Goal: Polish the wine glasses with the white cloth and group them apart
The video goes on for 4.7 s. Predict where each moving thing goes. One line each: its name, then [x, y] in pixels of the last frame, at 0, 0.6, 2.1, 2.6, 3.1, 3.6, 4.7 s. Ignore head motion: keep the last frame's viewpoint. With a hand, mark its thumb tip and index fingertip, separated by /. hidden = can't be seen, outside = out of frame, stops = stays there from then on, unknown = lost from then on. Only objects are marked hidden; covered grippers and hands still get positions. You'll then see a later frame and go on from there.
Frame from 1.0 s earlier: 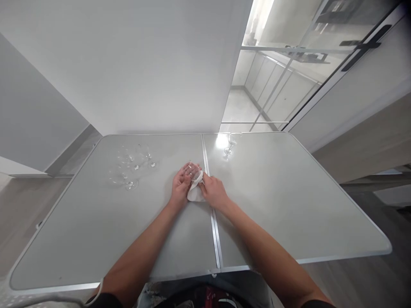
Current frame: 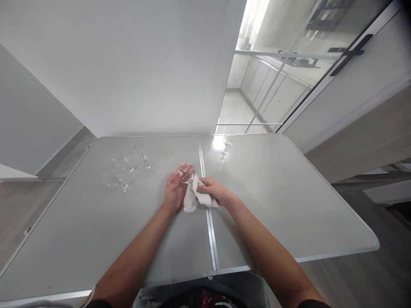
white cloth: [196, 195] [196, 196] [201, 181] [206, 187] [214, 177] [207, 190] [250, 163]
clear wine glass: [186, 175] [189, 176] [184, 183] [181, 178] [182, 174] [192, 174] [252, 155]
left hand: [178, 176]/[186, 166] [182, 179]/[190, 167] [197, 182]/[193, 179] [195, 179]/[189, 177] [190, 177]/[187, 173] [191, 177]/[191, 169] [190, 175]/[196, 180]
right hand: [193, 187]/[194, 190] [193, 184]/[191, 186] [197, 177]/[198, 174] [195, 179]/[198, 178] [216, 173]/[221, 159] [201, 183]/[197, 181] [248, 151]/[250, 152]

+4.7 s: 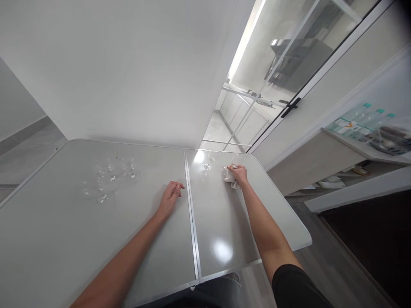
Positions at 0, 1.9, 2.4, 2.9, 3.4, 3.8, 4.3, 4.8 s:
white cloth: [229, 177] [136, 187] [196, 201] [201, 189] [195, 187] [201, 182] [192, 182] [196, 183]
clear wine glass: [131, 169] [124, 175] [175, 198] [178, 187] [173, 186] [173, 185] [182, 193] [186, 193]
left hand: [180, 185]/[184, 190] [162, 182]/[166, 184] [169, 180]/[182, 193] [177, 188]/[184, 184] [172, 188]/[181, 183] [174, 185]/[180, 181] [188, 199]/[187, 199] [189, 197]/[189, 199]
right hand: [228, 167]/[229, 168] [121, 171]/[128, 165] [188, 185]/[191, 187] [206, 172]/[201, 174] [199, 182]/[194, 180] [209, 173]/[206, 174] [197, 187]/[192, 173] [207, 182]/[196, 173]

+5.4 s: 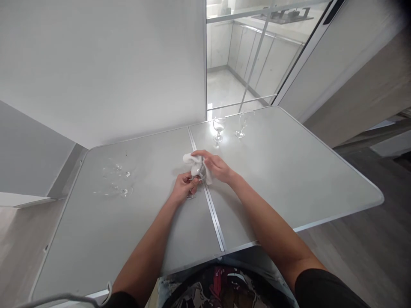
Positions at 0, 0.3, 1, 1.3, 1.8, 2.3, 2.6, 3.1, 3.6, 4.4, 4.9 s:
white cloth: [198, 166] [199, 169] [203, 170] [201, 166] [203, 171] [202, 172] [199, 167] [213, 148] [200, 160] [188, 162] [195, 168]
clear wine glass: [195, 175] [196, 177] [199, 176] [198, 173] [200, 176] [199, 177] [199, 176] [196, 174] [190, 167] [189, 170] [192, 171]
left hand: [197, 179]/[199, 181] [198, 179]/[199, 181] [199, 180]/[200, 181] [199, 181]/[199, 182] [201, 179]/[202, 180] [201, 181]/[202, 182] [200, 179]/[201, 181] [194, 175]/[199, 169] [190, 174]/[197, 175] [192, 177]/[189, 184] [202, 185]/[201, 192]
right hand: [205, 158]/[192, 156] [200, 162]/[191, 163] [208, 153]/[196, 163] [208, 152]/[195, 158] [201, 161]/[196, 167] [204, 161]/[198, 166] [203, 165]/[197, 167] [218, 151]/[212, 144] [204, 154]/[201, 156] [190, 174]/[184, 167] [197, 166]/[193, 173]

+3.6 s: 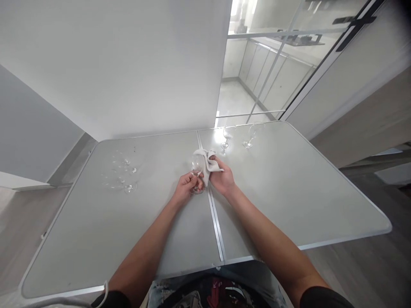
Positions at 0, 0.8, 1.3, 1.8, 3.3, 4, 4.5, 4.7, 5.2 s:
white cloth: [209, 164] [197, 164] [204, 171] hidden [198, 167] [195, 171] [200, 178] [194, 185] [192, 180]
clear wine glass: [198, 170] [196, 173] [200, 174] [200, 171] [196, 169] [191, 171] [190, 168] [185, 172] [181, 174]
left hand: [198, 177]/[203, 179] [198, 181]/[194, 187] [208, 190]/[205, 197] [196, 177]/[200, 177] [198, 176]/[200, 183] [193, 174]/[194, 178] [191, 174]/[188, 174] [186, 177]/[187, 165] [184, 173]/[183, 167]
right hand: [214, 159]/[210, 161] [197, 177]/[191, 170] [206, 170]/[201, 176] unknown

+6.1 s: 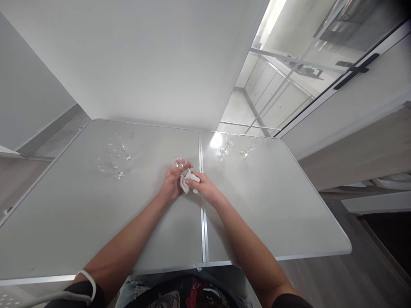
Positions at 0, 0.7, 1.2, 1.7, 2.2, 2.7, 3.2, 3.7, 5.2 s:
white cloth: [189, 181] [189, 183] [214, 164] [202, 176] [204, 175] [222, 180] [255, 178] [255, 181] [251, 198]
clear wine glass: [181, 169] [182, 169] [179, 167] [181, 167] [181, 165] [191, 169] [260, 161] [260, 162] [257, 166]
left hand: [180, 168]/[185, 162] [184, 168]/[184, 161] [180, 168]/[174, 158] [188, 173]/[176, 159] [186, 170]/[174, 157] [194, 183]/[185, 157] [188, 172]/[191, 167] [187, 171]/[191, 168] [177, 163]/[181, 173]
right hand: [187, 180]/[187, 183] [184, 184]/[186, 184] [213, 163]/[209, 163] [197, 172]/[199, 173] [200, 175]/[198, 170] [197, 173]/[196, 175] [253, 165]/[252, 167] [252, 169]/[253, 171] [231, 191]/[242, 190]

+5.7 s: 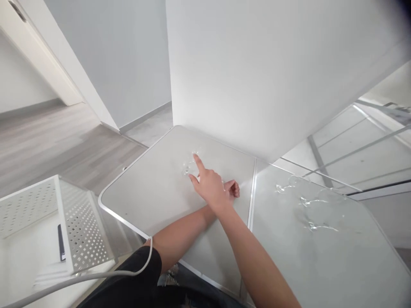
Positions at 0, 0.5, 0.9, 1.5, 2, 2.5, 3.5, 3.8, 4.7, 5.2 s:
white cloth: [222, 182] [243, 206] [264, 214] [278, 218] [270, 210] [266, 217] [291, 197] [273, 199] [270, 206] [273, 209]
clear wine glass: [188, 169] [230, 181] [241, 190] [245, 196] [241, 192] [234, 182] [246, 195] [249, 207] [250, 206] [254, 207]
right hand: [193, 177]/[196, 160] [243, 186]/[243, 192] [265, 198]/[262, 200] [284, 209]/[275, 197] [286, 203]/[273, 197] [271, 206]/[264, 195] [303, 199]/[297, 197] [276, 205]/[271, 195] [282, 207]/[267, 197] [290, 206]/[271, 198]

